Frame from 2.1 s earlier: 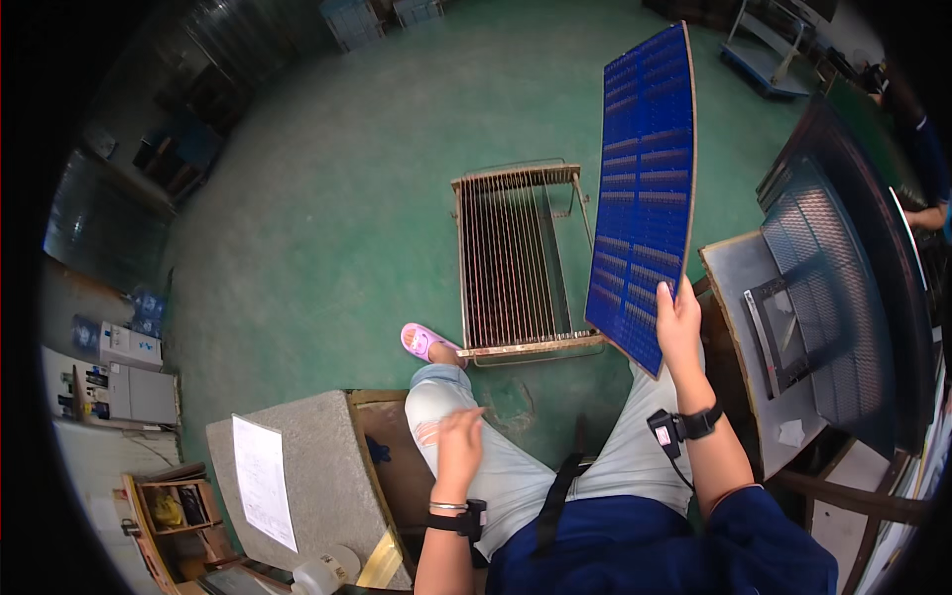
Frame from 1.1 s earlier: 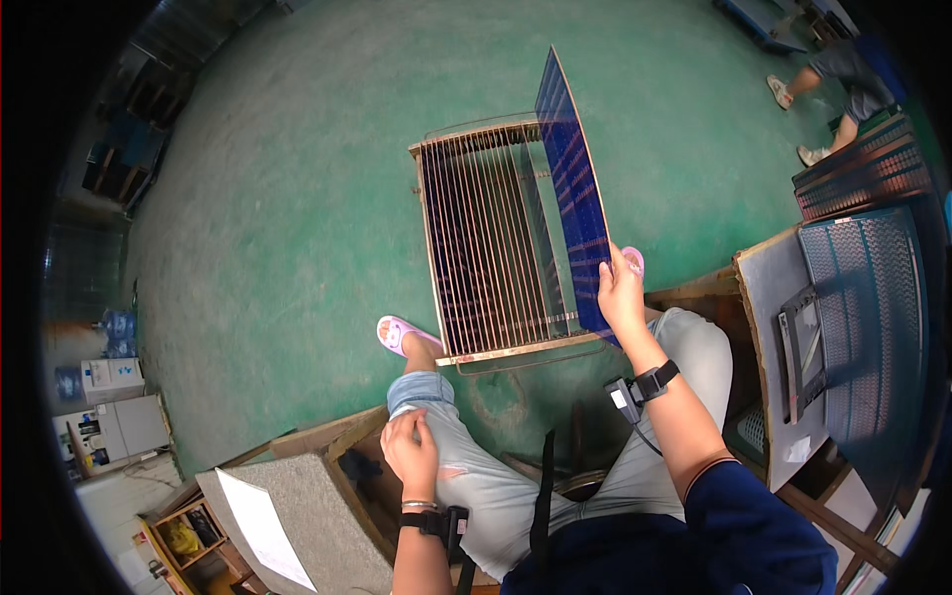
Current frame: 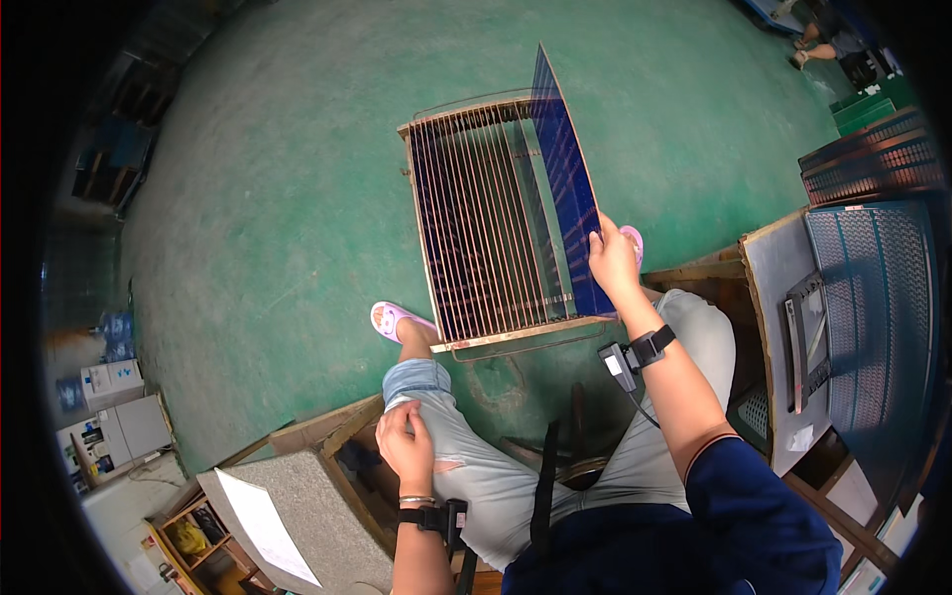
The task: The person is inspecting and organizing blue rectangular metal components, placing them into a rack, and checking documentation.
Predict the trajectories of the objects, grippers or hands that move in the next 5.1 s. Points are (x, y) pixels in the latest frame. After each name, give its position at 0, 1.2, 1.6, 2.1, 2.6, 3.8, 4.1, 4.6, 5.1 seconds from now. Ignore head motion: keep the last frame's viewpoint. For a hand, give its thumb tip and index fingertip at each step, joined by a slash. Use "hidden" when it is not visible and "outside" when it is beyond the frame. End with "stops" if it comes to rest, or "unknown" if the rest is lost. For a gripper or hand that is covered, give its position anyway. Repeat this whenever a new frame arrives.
blue circuit board panel: (567, 190) (537, 197) (550, 213) (550, 213) (542, 212) hidden hidden hidden hidden
blue circuit board panel: hidden hidden hidden hidden hidden (573, 230) (577, 334) (582, 422) (594, 446)
left hand: (413, 412)/(417, 408) (413, 418)/(416, 413) (411, 417)/(415, 414) (412, 417)/(417, 412) (413, 417)/(416, 412) (440, 410)/(457, 407) (473, 502)/(508, 480) (476, 541)/(492, 523) (404, 572)/(449, 538)
right hand: (593, 234)/(596, 210) (549, 260)/(550, 254) (565, 258)/(578, 268) (568, 253)/(578, 268) (559, 252)/(564, 232) (717, 298)/(686, 286) (737, 375)/(699, 359) (723, 436)/(696, 402) (712, 444)/(689, 403)

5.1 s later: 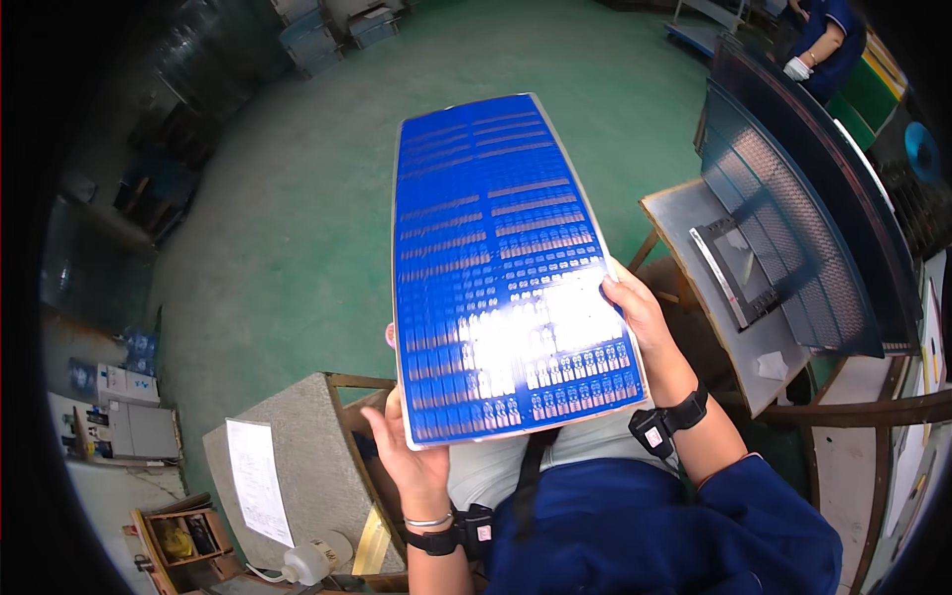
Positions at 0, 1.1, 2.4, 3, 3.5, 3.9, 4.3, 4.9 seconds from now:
blue circuit board panel: (498, 260) (509, 297) (552, 363) (478, 345) (414, 278) (438, 298) (445, 308) (450, 313)
left hand: (367, 410)/(409, 379) (345, 426)/(357, 407) (327, 436)/(320, 426) (341, 434)/(336, 412) (452, 394)/(427, 359) (429, 414)/(419, 379) (416, 424)/(408, 388) unknown
right hand: (601, 281)/(577, 259) (727, 244)/(704, 231) (734, 230)/(721, 218) (685, 260)/(661, 259) (603, 301)/(582, 288) (626, 308)/(616, 323) (611, 327)/(606, 344) (601, 327)/(599, 346)

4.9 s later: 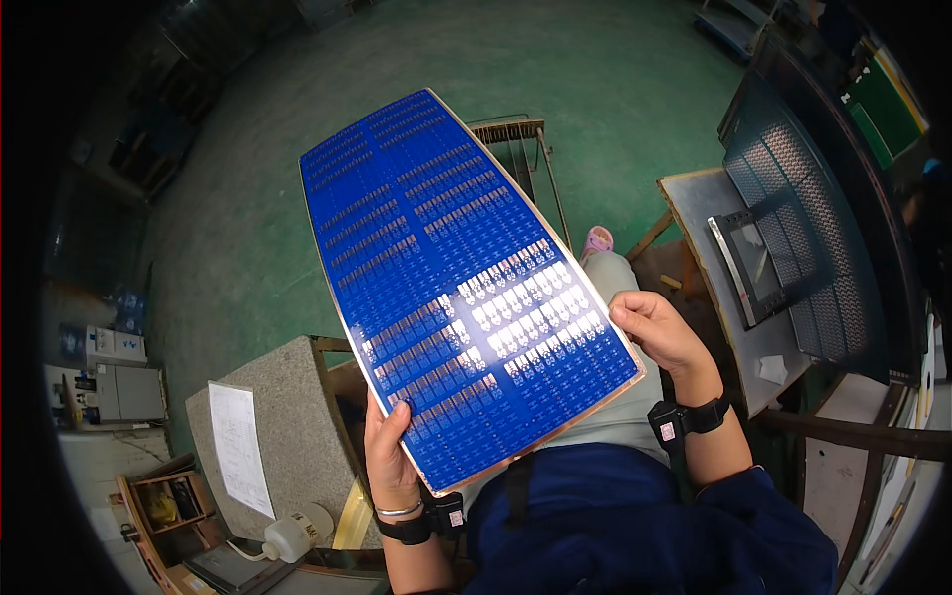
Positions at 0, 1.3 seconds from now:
right hand: (613, 309)/(608, 329) (603, 296)/(578, 290)

